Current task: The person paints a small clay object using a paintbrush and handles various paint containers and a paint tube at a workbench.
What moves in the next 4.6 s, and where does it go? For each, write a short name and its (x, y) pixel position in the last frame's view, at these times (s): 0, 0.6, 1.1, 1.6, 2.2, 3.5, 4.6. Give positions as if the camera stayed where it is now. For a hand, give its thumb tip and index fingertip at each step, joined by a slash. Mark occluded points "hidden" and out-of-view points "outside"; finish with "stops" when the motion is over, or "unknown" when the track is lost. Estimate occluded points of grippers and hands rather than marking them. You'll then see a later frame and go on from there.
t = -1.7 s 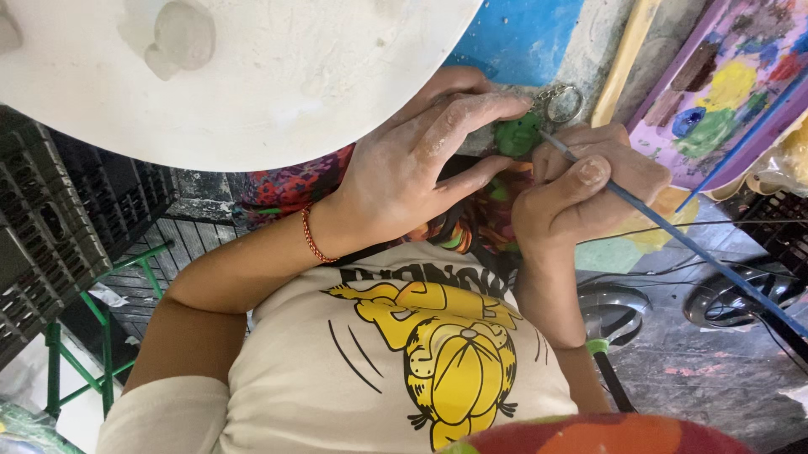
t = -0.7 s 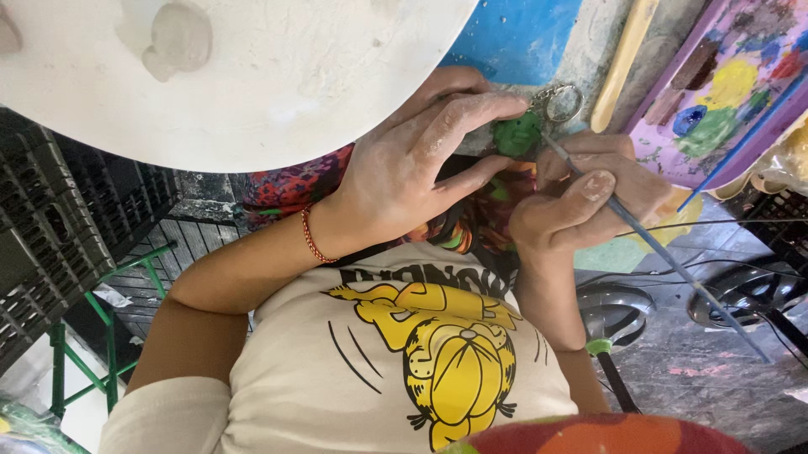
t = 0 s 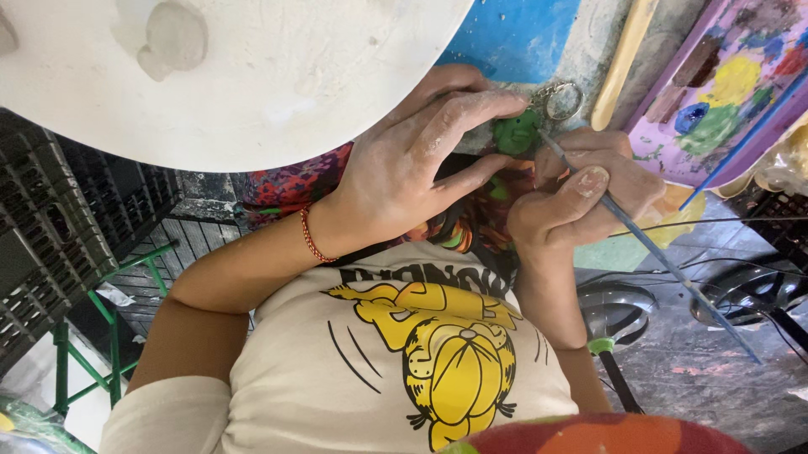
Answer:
thin blue paintbrush: (649, 245) (649, 244) (671, 241) (669, 238) (666, 237) (662, 238) (662, 247)
right hand: (597, 169)/(564, 170) (596, 170)/(576, 166) (611, 169)/(606, 157) (608, 164)/(592, 158) (606, 158)/(590, 157) (602, 157)/(576, 162) (629, 197)/(617, 176)

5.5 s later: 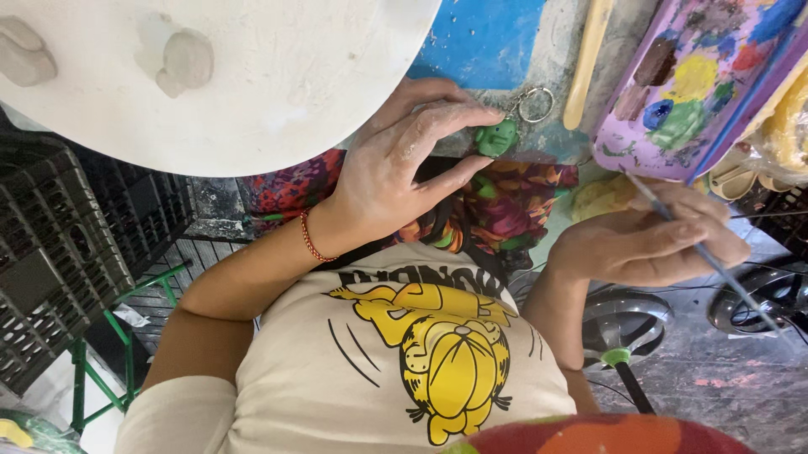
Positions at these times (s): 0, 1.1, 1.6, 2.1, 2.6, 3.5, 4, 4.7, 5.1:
thin blue paintbrush: (707, 256) (748, 228) (745, 225) (712, 277) (668, 226) (649, 230) (651, 218) stops
left hand: (486, 161)/(486, 107) (485, 161)/(489, 115) (482, 161)/(488, 115) (489, 170)/(485, 102) (489, 167)/(498, 103) (491, 154)/(478, 98) (489, 157)/(494, 103) (484, 170)/(505, 95) (488, 172)/(508, 107)
right hand: (703, 224)/(697, 210) (718, 171)/(712, 181) (724, 181)/(722, 188) (725, 263)/(710, 243) (621, 207)/(619, 194) (611, 198)/(621, 184) (614, 188)/(617, 176) (615, 189)/(619, 178) (617, 187)/(627, 177)

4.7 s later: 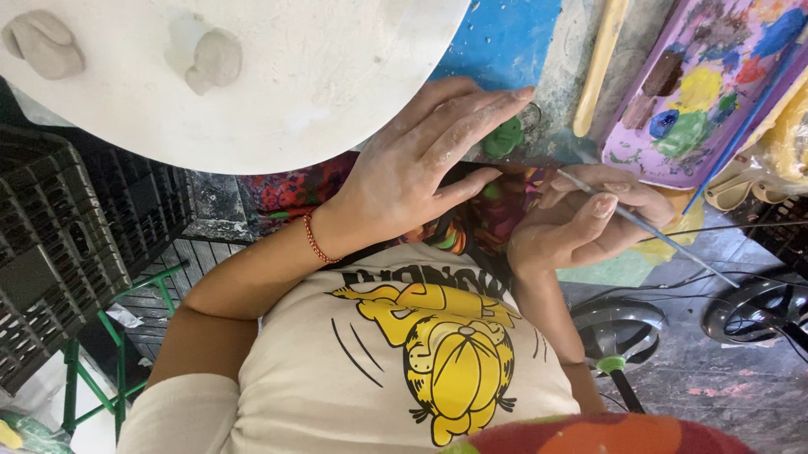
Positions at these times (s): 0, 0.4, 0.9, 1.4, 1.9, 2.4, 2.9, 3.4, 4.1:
green clay keychain: (502, 137) (499, 152) (496, 157) (494, 142) (492, 137) (492, 135) (490, 134) (488, 132) (482, 133)
thin blue paintbrush: (648, 228) (649, 229) (653, 238) (651, 233) (630, 225) (586, 246) (556, 226) (566, 238) (618, 236)
left hand: (486, 177)/(510, 107) (490, 179)/(513, 118) (494, 199)/(506, 131) (493, 175)/(501, 111) (489, 167)/(496, 110) (488, 166)/(494, 107) (478, 162)/(492, 107) (479, 165)/(487, 101) (479, 166)/(483, 94)
right hand: (613, 200)/(617, 188) (614, 197)/(625, 188) (623, 209)/(627, 196) (623, 206)/(624, 191) (615, 210)/(621, 184) (591, 216)/(593, 182) (507, 184)/(551, 186) (544, 217)/(560, 197) (605, 210)/(593, 182)

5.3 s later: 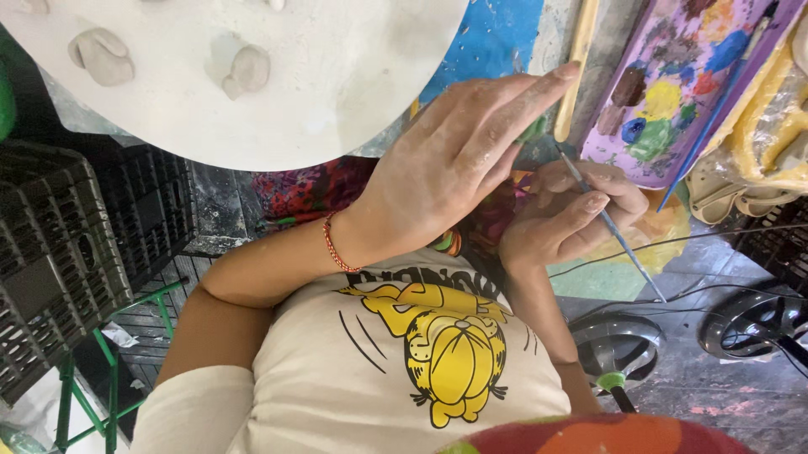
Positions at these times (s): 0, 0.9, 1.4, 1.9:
green clay keychain: (532, 130) (501, 148) (502, 153) (502, 157)
thin blue paintbrush: (607, 221) (635, 243) (716, 252) (688, 241)
left hand: (500, 151)/(533, 97) (483, 172)/(518, 121) (496, 179)/(521, 118) (500, 181)/(528, 116)
right hand: (603, 205)/(594, 183) (614, 219)/(611, 208) (698, 198)/(698, 199) (663, 181)/(659, 187)

